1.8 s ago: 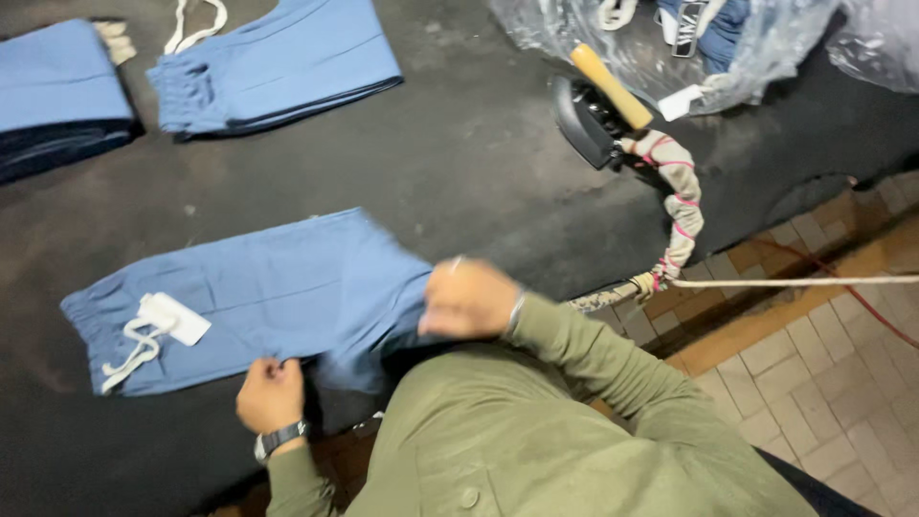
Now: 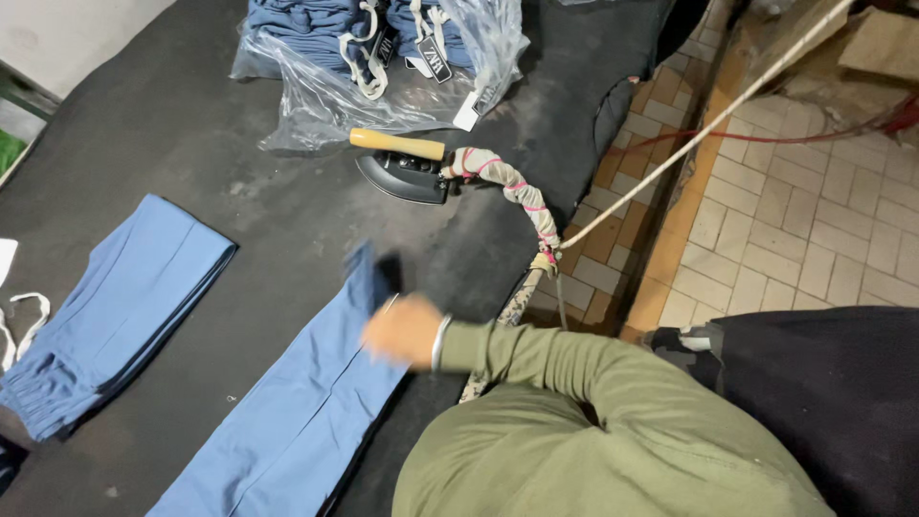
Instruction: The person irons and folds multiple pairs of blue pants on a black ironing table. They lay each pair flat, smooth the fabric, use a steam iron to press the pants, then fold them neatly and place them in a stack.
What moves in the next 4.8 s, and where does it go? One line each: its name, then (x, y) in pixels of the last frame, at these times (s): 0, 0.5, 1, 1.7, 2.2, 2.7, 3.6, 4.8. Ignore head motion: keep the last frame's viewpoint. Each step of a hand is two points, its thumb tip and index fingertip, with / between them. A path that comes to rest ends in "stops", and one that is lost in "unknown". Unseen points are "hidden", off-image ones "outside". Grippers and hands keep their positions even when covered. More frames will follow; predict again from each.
blue drawstring pants: (258, 452) (284, 431) (280, 444) (74, 431) (268, 410) (260, 413) (263, 424) (252, 422)
right hand: (382, 355)/(381, 346) (440, 273)/(460, 267) (429, 240)/(428, 222) (288, 211)/(284, 210) (422, 222)/(421, 219) (411, 233)/(432, 213) (373, 273)/(359, 245) (414, 150)/(423, 132)

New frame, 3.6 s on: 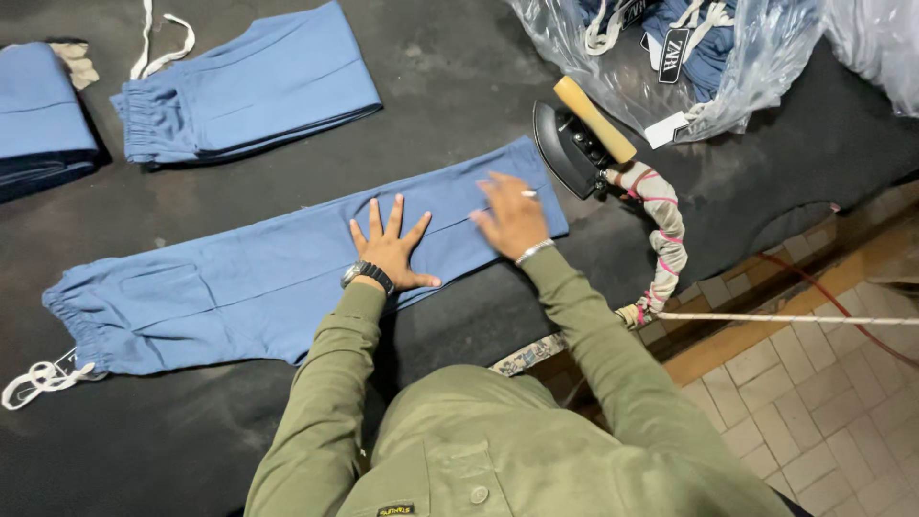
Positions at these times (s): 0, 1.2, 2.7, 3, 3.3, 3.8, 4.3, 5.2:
steam iron with wooden handle: (577, 141) (587, 138) (475, 188) (416, 194) (401, 203) (363, 211) (332, 246) (335, 245)
left hand: (438, 289)/(429, 215) (301, 334)/(285, 322) (259, 356)/(251, 352) (166, 342)/(125, 363) (103, 327)/(82, 332) (94, 346)/(88, 359) (95, 313)/(43, 316) (89, 325)/(88, 294)
right hand: (482, 217)/(490, 184) (600, 133)/(621, 121) (495, 182)/(495, 170) (433, 186)/(433, 172) (419, 194)/(423, 183) (370, 202)/(382, 186) (346, 214)/(349, 217) (356, 228)/(353, 222)

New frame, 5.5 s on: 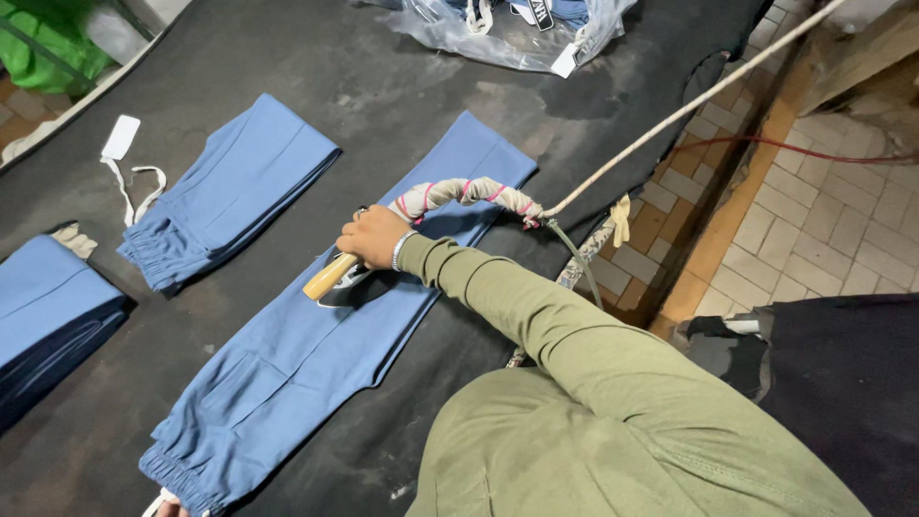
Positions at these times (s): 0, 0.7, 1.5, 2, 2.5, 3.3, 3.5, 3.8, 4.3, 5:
blue drawstring pants: (337, 323) (356, 317) (361, 315) (364, 304) (360, 289) (342, 301) (339, 306) (337, 310) (340, 312) (345, 316)
steam iron with wooden handle: (349, 277) (354, 270) (311, 297) (286, 324) (219, 382) (274, 392) (325, 243) (367, 244) (417, 287) (388, 303)
left hand: (195, 442)/(190, 424) (175, 473)/(177, 462) (194, 485)/(180, 494) (220, 477)/(201, 484) (214, 493)/(209, 496) (182, 511)/outside (282, 456)/(275, 466) (369, 372)/(353, 374) (368, 388)/(361, 387) (317, 446)/(315, 448)
right hand: (361, 255)/(355, 250) (363, 254)/(357, 244) (305, 303)/(311, 281) (287, 320)/(286, 305) (212, 385)/(209, 366) (284, 375)/(272, 370) (338, 245)/(334, 227) (372, 237)/(364, 220) (424, 279)/(410, 266) (410, 295)/(394, 282)

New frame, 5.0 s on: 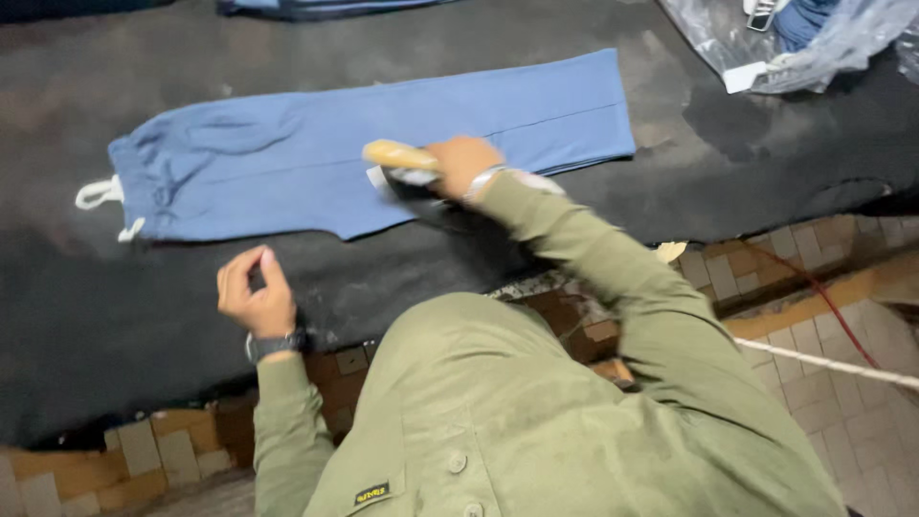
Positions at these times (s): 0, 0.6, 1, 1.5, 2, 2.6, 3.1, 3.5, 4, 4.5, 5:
blue drawstring pants: (366, 161) (370, 153) (378, 156) (348, 118) (374, 130) (370, 133) (351, 133) stops
steam iron with wooden handle: (412, 180) (650, 91) (672, 72) (672, 72) (672, 72) (672, 72) (672, 72) (672, 72) (661, 68) (563, 73) (478, 84)
left hand: (266, 252)/(263, 252) (251, 121)/(234, 75) (233, 144)/(213, 121) (194, 218)/(190, 209) (127, 173)/(76, 183) (226, 208)/(201, 204) (249, 212)/(205, 213) (248, 216)/(215, 211) (253, 219)/(218, 221) (259, 214)/(224, 212) (259, 212)/(238, 213)
right hand: (436, 187)/(431, 164) (685, 79)/(697, 67) (588, 77)/(587, 62) (605, 109)/(606, 108) (606, 126)/(624, 126) (606, 126)/(624, 122) (554, 95)/(571, 53) (577, 89)/(595, 42) (673, 65)/(700, 57) (568, 63)/(592, 47) (498, 72)/(501, 54)

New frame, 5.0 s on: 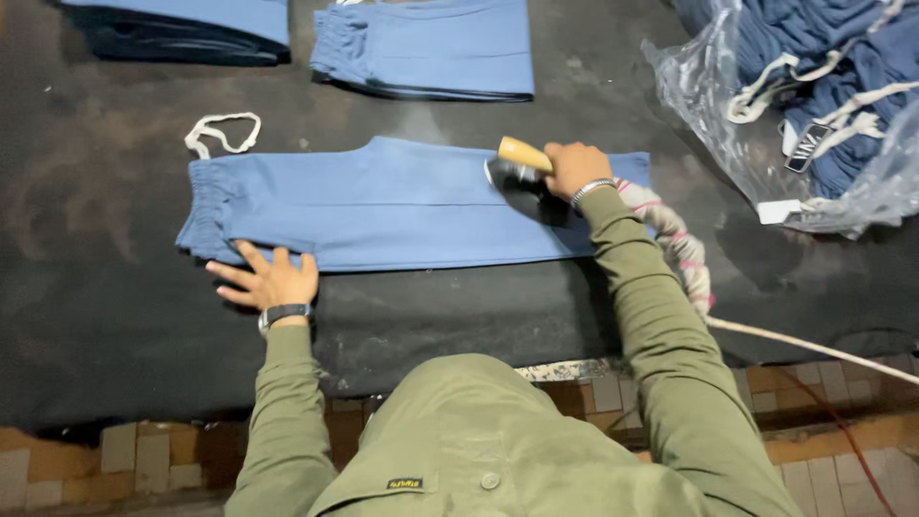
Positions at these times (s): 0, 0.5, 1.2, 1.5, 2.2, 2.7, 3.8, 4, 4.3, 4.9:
steam iron with wooden handle: (528, 178) (438, 174) (404, 164) (401, 160) (276, 231) (270, 224) (401, 236) (552, 202) (644, 200) (719, 201)
left hand: (308, 257)/(289, 254) (254, 245)/(248, 245) (203, 238)/(190, 229) (208, 240)/(193, 232) (211, 249)/(203, 240) (200, 232)/(172, 222) (203, 236)/(180, 230) (199, 238)/(173, 231) (351, 222)/(337, 199) (462, 237)/(439, 199)
right hand: (549, 172)/(555, 158) (437, 158)/(460, 154) (400, 146)/(434, 153) (403, 143)/(431, 149) (269, 220)/(296, 206) (265, 213)/(295, 197) (418, 230)/(425, 214) (559, 200)/(582, 189) (642, 218)/(686, 168) (657, 197)/(674, 189)

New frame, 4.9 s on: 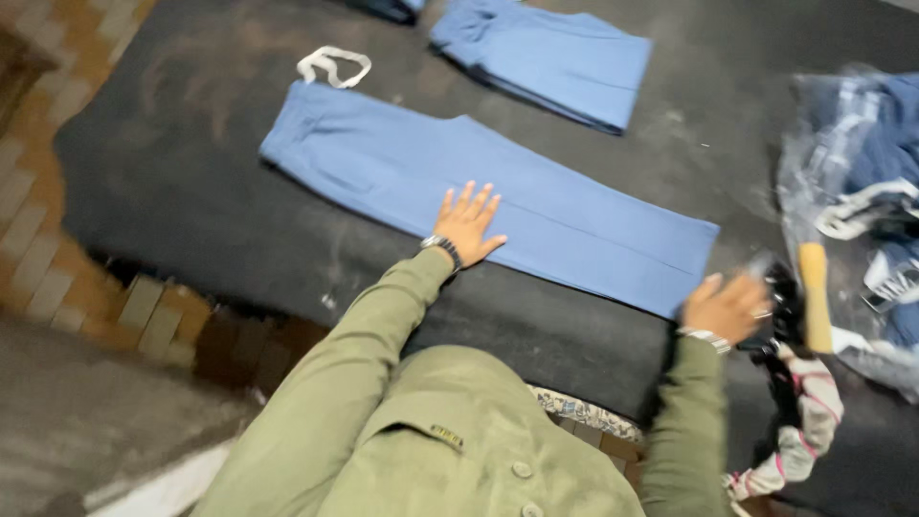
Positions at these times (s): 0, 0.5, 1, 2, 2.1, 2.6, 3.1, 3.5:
blue drawstring pants: (481, 194) (453, 181) (385, 157) (384, 165) (384, 167) (383, 165) (388, 167) (389, 170)
left hand: (502, 241)/(495, 198) (604, 230)/(594, 185) (309, 155)/(303, 154) (284, 163)/(298, 156) (284, 161)/(298, 157) (282, 164)/(295, 157) (294, 168)/(304, 165) (295, 169)/(305, 175)
right hand: (713, 277)/(735, 276) (684, 211)/(681, 197) (466, 246)/(477, 213) (443, 177)/(482, 148) (445, 179)/(485, 151) (454, 224)/(487, 204) (471, 238)/(485, 238) (443, 192)/(483, 161)

